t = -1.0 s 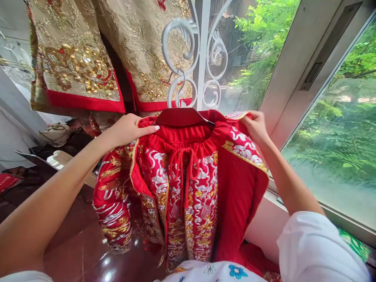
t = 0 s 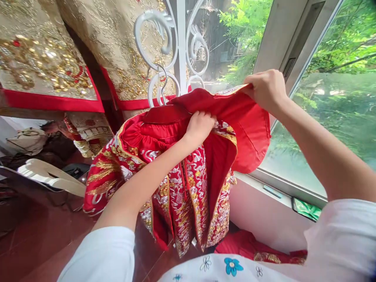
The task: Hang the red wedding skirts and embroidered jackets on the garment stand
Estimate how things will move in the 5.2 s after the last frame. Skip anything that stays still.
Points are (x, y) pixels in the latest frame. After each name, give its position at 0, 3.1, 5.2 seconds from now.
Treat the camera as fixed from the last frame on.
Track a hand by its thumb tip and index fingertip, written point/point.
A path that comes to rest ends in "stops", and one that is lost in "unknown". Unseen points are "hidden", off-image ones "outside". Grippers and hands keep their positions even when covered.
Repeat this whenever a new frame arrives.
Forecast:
red embroidered jacket: (176, 168) (158, 182) (164, 175)
left hand: (213, 124)/(210, 123) (160, 184)/(167, 174) unknown
right hand: (240, 87)/(247, 90) (200, 133)/(201, 125) (206, 206)/(204, 204)

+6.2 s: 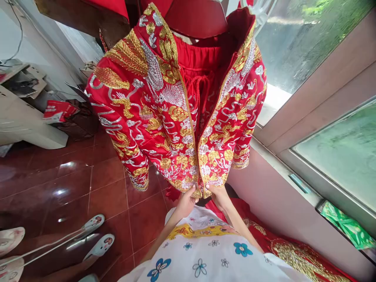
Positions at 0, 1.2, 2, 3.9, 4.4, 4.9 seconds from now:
red embroidered jacket: (182, 114) (185, 111) (183, 110) (182, 116) (188, 127) (184, 124)
left hand: (197, 185)/(196, 183) (198, 186)/(198, 184) (200, 188)/(198, 182) (195, 193)/(189, 186) (184, 182)/(180, 177) (164, 166)/(165, 169)
right hand: (207, 185)/(208, 173) (208, 187)/(213, 177) (207, 184)/(213, 177) (205, 155)/(195, 152) (198, 46)/(193, 56) (195, 41)/(186, 53)

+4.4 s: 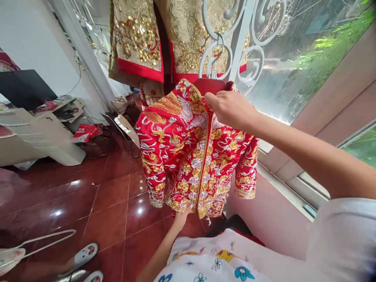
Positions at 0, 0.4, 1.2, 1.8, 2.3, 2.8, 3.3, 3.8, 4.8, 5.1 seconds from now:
red embroidered jacket: (200, 153) (199, 153) (199, 149) (204, 154) (205, 201) (201, 196) (200, 192) (198, 192) (211, 181) (211, 181)
white wire hanger: (38, 244) (38, 244) hidden hidden hidden (128, 138) hidden hidden (147, 168) (171, 143)
left hand: (193, 206)/(189, 200) (181, 185)/(181, 189) (164, 103)/(160, 97) (181, 105)/(163, 114) (187, 171)/(179, 177) (184, 169)/(178, 176) (135, 200)/(134, 194) outside/(14, 252) (200, 183)/(202, 177) unknown
right hand: (211, 104)/(207, 108) (209, 102)/(202, 106) (233, 106)/(233, 102) (261, 117)/(272, 127) (233, 180)/(236, 188) (224, 175)/(227, 179) (221, 176)/(222, 174) (209, 162)/(216, 155) (185, 187)/(178, 181) (212, 169)/(208, 168)

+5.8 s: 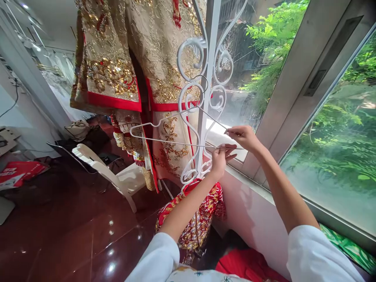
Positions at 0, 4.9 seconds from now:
white wire hanger: (188, 129) (202, 129)
red pleated skirt with gold trim: (247, 266) (155, 238)
right hand: (227, 134)/(227, 139) (186, 203)/(187, 208)

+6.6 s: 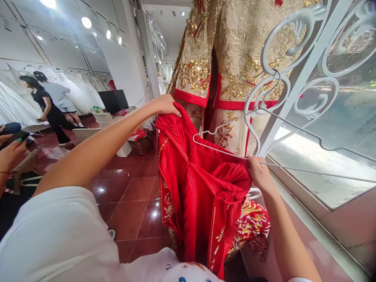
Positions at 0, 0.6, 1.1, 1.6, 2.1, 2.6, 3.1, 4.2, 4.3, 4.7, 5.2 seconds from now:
white wire hanger: (270, 137) (269, 141) (272, 143) (269, 140) (273, 139) (264, 140) (265, 138) (257, 133) (258, 133) (251, 130) (247, 131)
red pleated skirt with gold trim: (200, 192) (199, 187) (205, 189) (207, 186) (205, 185) (208, 192) (221, 200) (223, 195) (224, 195) (224, 190) (225, 189)
left hand: (181, 112)/(176, 110) (195, 105)/(182, 100) (207, 108)/(201, 107) unknown
right hand: (247, 154)/(253, 167) (238, 154)/(246, 168) (240, 156)/(248, 169) (241, 156)/(249, 169) (246, 155)/(254, 169) (235, 152)/(241, 165) (251, 156)/(251, 167) (315, 197)/(315, 196) (327, 190)/(328, 190) (371, 131)/(355, 133) unknown

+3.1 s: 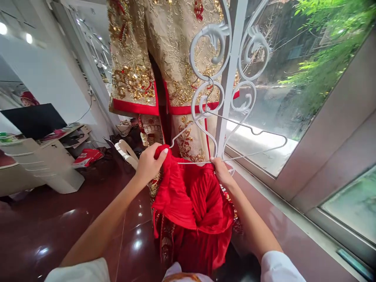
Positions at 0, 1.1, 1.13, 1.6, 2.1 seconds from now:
white wire hanger: (217, 137) (209, 134) (210, 134) (205, 132) (201, 134)
red pleated skirt with gold trim: (191, 211) (193, 204) (194, 203) (193, 199) (194, 197)
left hand: (165, 148)/(163, 152) (160, 145)/(150, 152) (159, 144)/(149, 152) (156, 141)/(147, 151) (155, 144)/(148, 153)
right hand: (210, 156)/(214, 166) (263, 175)/(263, 175) (268, 168)/(269, 168) (279, 119)/(272, 121) unknown

